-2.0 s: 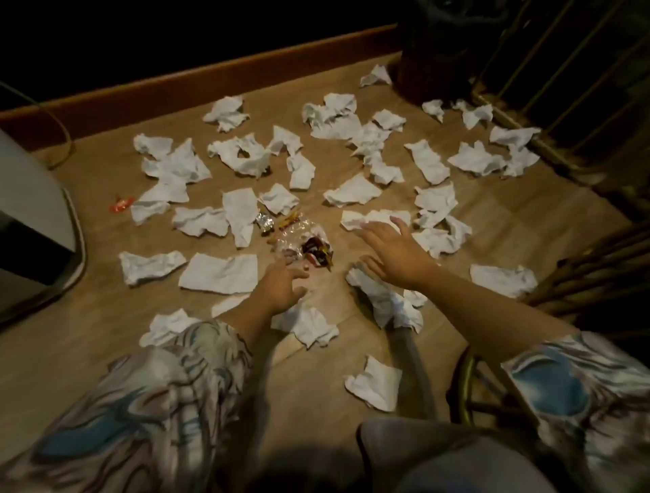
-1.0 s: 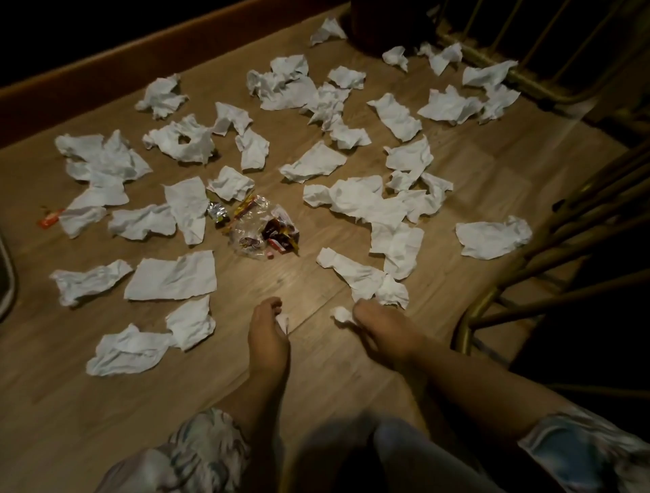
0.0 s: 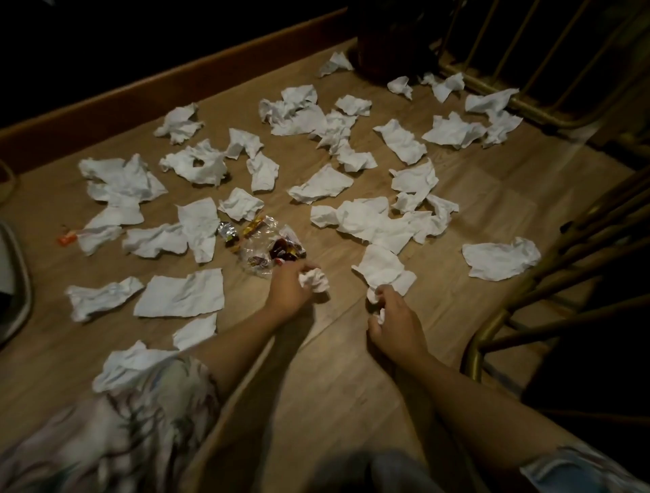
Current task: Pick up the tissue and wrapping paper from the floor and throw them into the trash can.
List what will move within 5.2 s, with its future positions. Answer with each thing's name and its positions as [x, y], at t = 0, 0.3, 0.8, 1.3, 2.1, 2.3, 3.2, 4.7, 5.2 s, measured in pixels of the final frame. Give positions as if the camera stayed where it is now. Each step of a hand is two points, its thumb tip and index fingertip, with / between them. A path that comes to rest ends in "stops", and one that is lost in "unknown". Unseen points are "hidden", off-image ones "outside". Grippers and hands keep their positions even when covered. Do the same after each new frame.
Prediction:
crumpled white tissues: [314, 280] [271, 239] [366, 273] [352, 280] [167, 227] [121, 281] [95, 321] [71, 87] outside
crumpled white tissues: [376, 303] [345, 301] [384, 285] [388, 310] [265, 231] [201, 251] [176, 295] [159, 87] outside
left hand: [313, 284]/[319, 273] [290, 251]/[270, 249] [365, 279]/[370, 249] [341, 277]/[337, 278] [192, 246]/[182, 229] [130, 283]/[140, 268] [102, 322]/[99, 308] [85, 83]/[75, 83] outside
right hand: [371, 317]/[373, 298] [335, 302]/[332, 279] [368, 294]/[408, 273] [393, 309]/[389, 313] [248, 233]/[246, 223] [208, 264]/[191, 253] [159, 293]/[172, 286] [135, 84]/[155, 98] outside

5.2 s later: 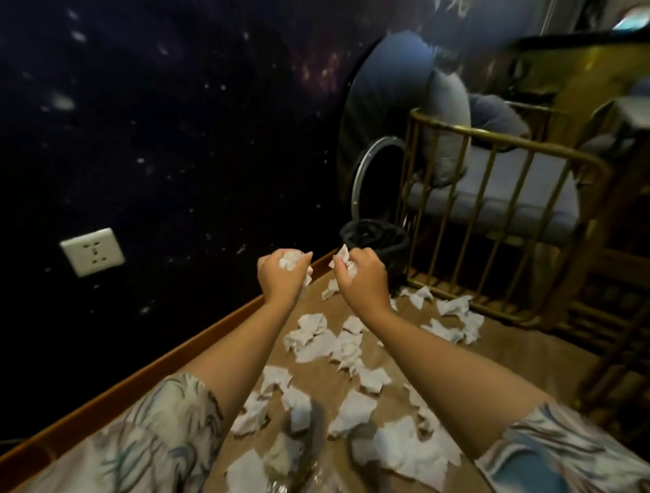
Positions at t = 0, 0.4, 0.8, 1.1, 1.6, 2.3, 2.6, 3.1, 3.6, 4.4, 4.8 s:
crumpled white tissues: [295, 264] [338, 248] [355, 244] [362, 226] hidden hidden hidden hidden hidden hidden hidden
crumpled white tissues: [344, 261] [370, 241] [377, 243] [377, 230] [375, 246] hidden hidden hidden hidden hidden hidden
crumpled white tissues: outside outside outside outside outside outside outside outside outside [258, 482] [267, 483]
crumpled white tissues: outside outside outside outside outside outside outside outside [247, 492] [279, 440] [289, 444]
left hand: [313, 252]/[303, 256] [341, 230]/[334, 240] [351, 226]/[350, 240] [355, 211]/[351, 230] [355, 233]/[354, 234] [305, 311]/[304, 309] [263, 355]/[263, 354] [231, 467]/[222, 460] outside [259, 482]/[257, 458] [274, 473]/[268, 467]
right hand: [338, 258]/[349, 273] [372, 232]/[372, 242] [384, 232]/[378, 236] [396, 211]/[385, 228] [386, 231]/[384, 232] [316, 300]/[314, 308] [265, 343]/[263, 351] [225, 448]/[220, 450] outside/[229, 487] [267, 448]/[270, 434] [284, 453]/[289, 446]

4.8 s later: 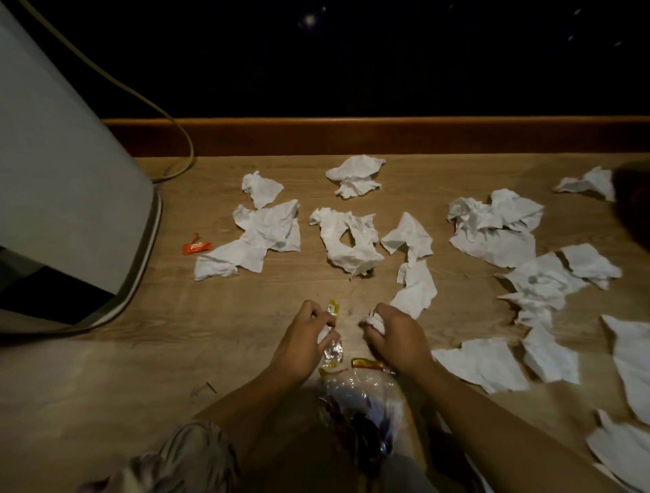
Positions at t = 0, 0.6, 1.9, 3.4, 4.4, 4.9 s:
clear plastic wrapper bundle: [361, 415] [361, 415] [346, 307] [433, 192] outside hidden
silver and yellow foil wrapper: [332, 346] [359, 334] hidden hidden hidden outside
crumpled white tissues: [325, 334] [344, 366] [333, 297] [486, 178] outside outside
crumpled white tissues: [374, 322] [378, 303] [411, 290] [552, 215] outside hidden
left hand: [338, 333]/[336, 320] [354, 358]/[364, 347] [350, 277]/[347, 302] [473, 204]/[481, 184] outside outside
right hand: [362, 324]/[372, 323] [359, 293]/[371, 286] [401, 274]/[397, 285] [529, 203]/[524, 230] outside outside

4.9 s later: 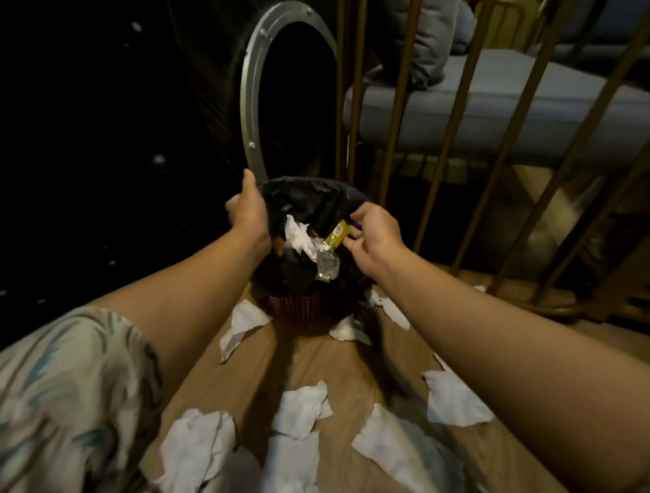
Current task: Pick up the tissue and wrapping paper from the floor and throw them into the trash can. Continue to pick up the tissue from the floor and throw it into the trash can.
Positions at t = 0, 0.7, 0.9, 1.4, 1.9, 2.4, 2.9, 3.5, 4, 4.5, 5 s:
silver and yellow foil wrapper: [329, 254] [299, 237] hidden hidden hidden hidden hidden hidden hidden hidden hidden
left hand: [252, 167]/[264, 190] [251, 278]/[256, 279] [265, 295]/[267, 289] [372, 411]/[377, 404] outside outside outside outside outside outside outside
right hand: [350, 222]/[348, 205] [320, 224]/[316, 217] [334, 235]/[334, 222] [437, 411]/[421, 411] outside outside outside outside outside outside outside

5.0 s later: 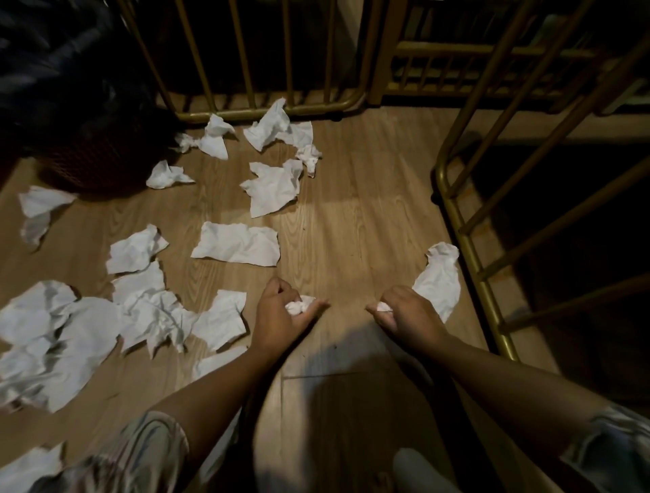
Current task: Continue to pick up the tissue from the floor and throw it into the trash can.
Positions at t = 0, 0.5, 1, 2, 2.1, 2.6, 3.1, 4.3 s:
crumpled white tissues: [299, 305] [274, 275] [254, 249] outside outside outside outside hidden
crumpled white tissues: [385, 307] [430, 271] [401, 281] [155, 164] [109, 139] outside outside hidden
crumpled white tissues: [211, 393] [211, 393] [211, 393] [211, 393] [211, 393] hidden hidden [195, 408]
crumpled white tissues: [220, 319] [220, 319] [220, 319] [220, 319] [220, 319] hidden hidden [210, 333]
left hand: [323, 302]/[298, 309] [281, 282]/[276, 251] [269, 263]/[260, 256] [19, 96]/[22, 127] outside outside outside [184, 371]/[192, 364]
right hand: [372, 305]/[383, 308] [423, 292]/[429, 264] [401, 291]/[401, 267] [162, 120]/[150, 141] [122, 90]/[96, 103] outside outside/[29, 10] [208, 338]/[210, 307]

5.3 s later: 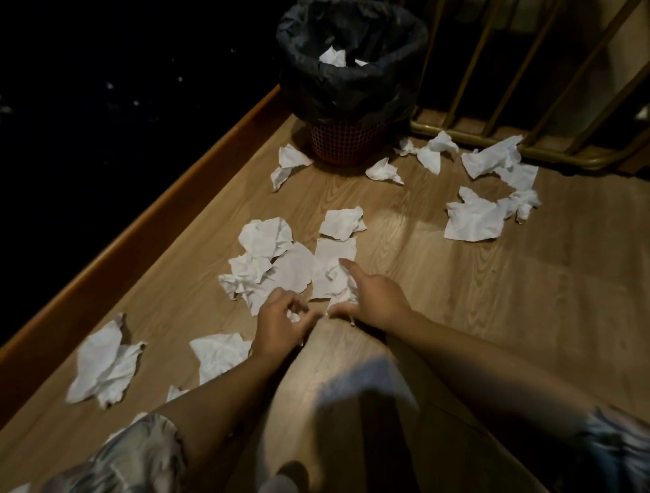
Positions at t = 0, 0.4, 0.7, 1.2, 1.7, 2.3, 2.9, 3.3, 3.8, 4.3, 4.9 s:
crumpled white tissues: [295, 314] [325, 278] [348, 320] [297, 297] [303, 305] [248, 217] [264, 114] [318, 26] [346, 39] stops
crumpled white tissues: [343, 290] [356, 290] [373, 303] [366, 297] [361, 299] [311, 199] [350, 69] [381, 6] [372, 40] stops
left hand: [319, 311]/[307, 310] [340, 275]/[334, 261] [378, 331]/[365, 290] [299, 299]/[297, 277] [315, 300]/[308, 296] [247, 198]/[250, 204] [267, 76]/[265, 99] [285, 2]/[304, 10] [372, 9]/outside [361, 60]/[362, 49] [417, 198]/[416, 194]
right hand: [327, 307]/[342, 257] [363, 312]/[368, 294] [375, 313]/[376, 308] [337, 298]/[364, 304] [354, 295]/[361, 292] [330, 143]/[320, 178] [332, 55]/[337, 36] outside [394, 4]/[382, 0] [432, 72]/[426, 69] [482, 209]/[488, 200]

